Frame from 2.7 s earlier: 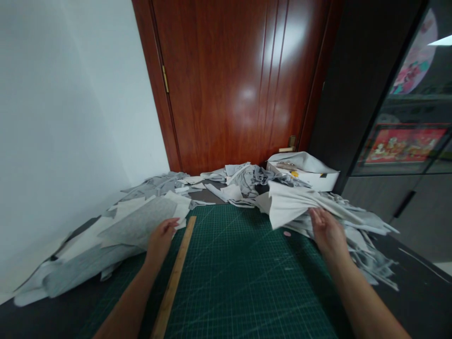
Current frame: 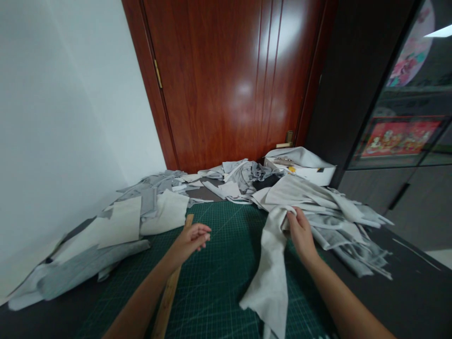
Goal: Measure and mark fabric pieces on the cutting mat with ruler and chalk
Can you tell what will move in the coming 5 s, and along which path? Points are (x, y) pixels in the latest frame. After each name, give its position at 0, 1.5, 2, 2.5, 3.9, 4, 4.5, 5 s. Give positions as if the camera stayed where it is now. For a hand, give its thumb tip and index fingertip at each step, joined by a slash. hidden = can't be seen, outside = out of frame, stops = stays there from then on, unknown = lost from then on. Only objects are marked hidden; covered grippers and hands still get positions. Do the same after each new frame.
long grey fabric strip: (272, 268) (224, 228) (224, 240) (223, 241) (219, 238) (220, 238) (209, 241) (206, 239)
wooden ruler: (172, 281) (172, 281) (172, 281) (168, 278) (192, 259) (196, 257) (253, 251) (280, 257)
left hand: (213, 237)/(213, 234) (173, 232)/(180, 229) (187, 240)/(183, 232) (188, 242)/(185, 243) unknown
right hand: (286, 212)/(284, 215) (250, 245)/(244, 238) (251, 247)/(250, 243) (252, 257)/(245, 247) (240, 258)/(229, 252) (237, 259)/(227, 251) (243, 238)/(243, 229) (260, 237)/(251, 235)

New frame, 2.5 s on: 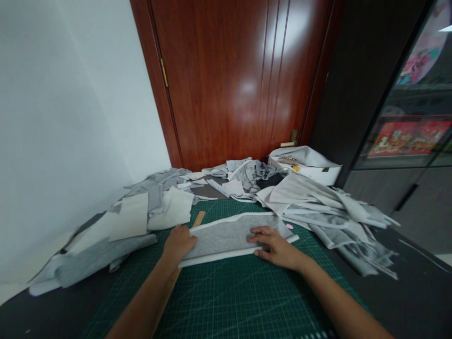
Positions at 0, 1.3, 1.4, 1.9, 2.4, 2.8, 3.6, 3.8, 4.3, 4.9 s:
long grey fabric strip: (227, 237) (224, 234) (224, 234) (214, 237) (211, 235) (211, 235) (215, 237) (212, 232) (211, 232) (217, 237)
wooden ruler: (179, 267) (201, 252) (203, 251) (253, 251) (282, 256) (277, 249) (284, 248) (284, 248) (274, 246) (273, 248)
right hand: (255, 254)/(249, 243) (244, 254)/(233, 248) (241, 254)/(231, 247) (247, 234)/(247, 226) (265, 234)/(256, 231) (264, 231)/(258, 231) (267, 225)/(264, 228) (266, 227)/(262, 230) (260, 226)/(257, 229) (260, 230)/(256, 231)

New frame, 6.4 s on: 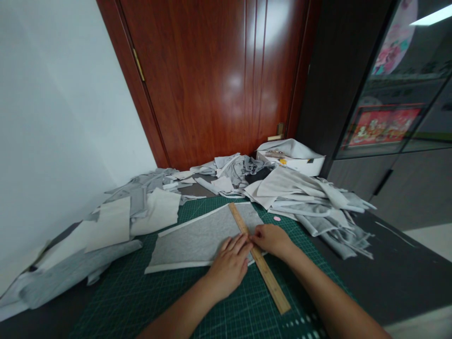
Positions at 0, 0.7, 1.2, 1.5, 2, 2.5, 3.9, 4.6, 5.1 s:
wooden ruler: (256, 252) (255, 255) (256, 258) (256, 260) (255, 256) (253, 258) stops
left hand: (245, 261)/(254, 246) (246, 261)/(256, 245) (241, 261)/(259, 255) (243, 259)/(258, 253) (246, 255)/(251, 236) (242, 255)/(252, 236) (239, 257)/(246, 238) (229, 215)/(232, 213) (230, 212)/(233, 208)
right hand: (251, 236)/(256, 241) (263, 261)/(260, 258) (264, 250)/(258, 252) (256, 236)/(254, 236) (253, 234)/(246, 224) (254, 234)/(247, 226) (244, 233)/(235, 222) (239, 236)/(233, 225) (239, 241)/(235, 231)

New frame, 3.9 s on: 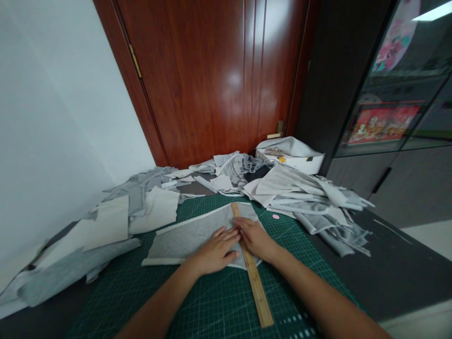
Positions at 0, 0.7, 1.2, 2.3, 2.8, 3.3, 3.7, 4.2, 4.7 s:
left hand: (238, 255)/(245, 236) (228, 214)/(231, 212) (228, 210)/(232, 207) (229, 208)/(236, 203) (232, 209)/(239, 204) (232, 208)/(236, 203) (231, 209)/(234, 202) (236, 228)/(240, 216) (244, 230)/(243, 219)
right hand: (243, 232)/(233, 221) (237, 234)/(232, 223) (237, 240)/(233, 229) (238, 244)/(234, 235) (238, 242)/(234, 233) (238, 241)/(234, 233) (239, 238)/(235, 233) (248, 230)/(239, 225) (276, 215)/(274, 212)

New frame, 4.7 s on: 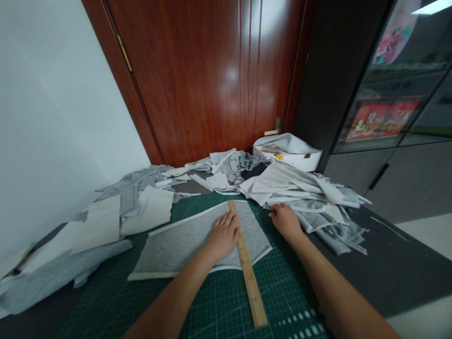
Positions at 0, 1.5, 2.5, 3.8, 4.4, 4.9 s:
pink tailor's chalk: (272, 214) (236, 200) (237, 208) (252, 258) (257, 269) (251, 247)
right hand: (273, 213)/(271, 211) (237, 200)/(237, 200) (240, 206)/(238, 208) (256, 257)/(252, 257) (259, 260)/(255, 263) (254, 249)/(251, 249)

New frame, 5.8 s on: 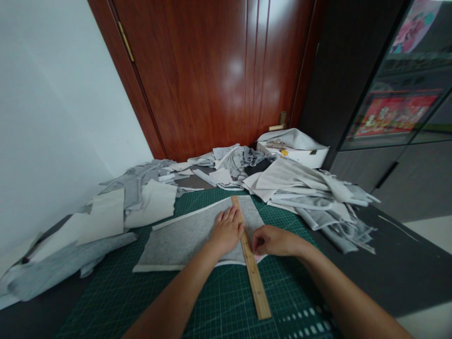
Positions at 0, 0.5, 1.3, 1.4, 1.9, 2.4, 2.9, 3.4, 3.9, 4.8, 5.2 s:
long grey fabric strip: (200, 234) (200, 234) (200, 234) (200, 234) (200, 234) (200, 234) (200, 234) (209, 239) (210, 238) (226, 228) (222, 229)
wooden ruler: (249, 252) (249, 252) (248, 252) (248, 252) (243, 254) (225, 261) (206, 266) (186, 272) (188, 270) (215, 258) (214, 258)
pink tailor's chalk: (257, 256) (257, 231) (273, 214) (273, 214) (273, 214) (273, 214) (273, 214) (273, 214) hidden hidden hidden
left hand: (242, 223)/(240, 211) (242, 224)/(241, 211) (242, 224)/(243, 214) (243, 224)/(243, 214) (239, 226)/(240, 216) (221, 232)/(224, 220) (203, 237)/(208, 225) (184, 243)/(190, 229) (184, 241)/(191, 227) (205, 233)/(209, 221) (205, 234)/(208, 222)
right hand: (258, 255)/(254, 256) (257, 231)/(257, 231) (254, 221)/(246, 214) (250, 223)/(244, 213) (247, 223)/(246, 212) (247, 224)/(246, 212) (247, 224)/(246, 212) (247, 224)/(247, 212) (249, 218)/(248, 207) (278, 210)/(270, 208) (261, 215)/(254, 215)

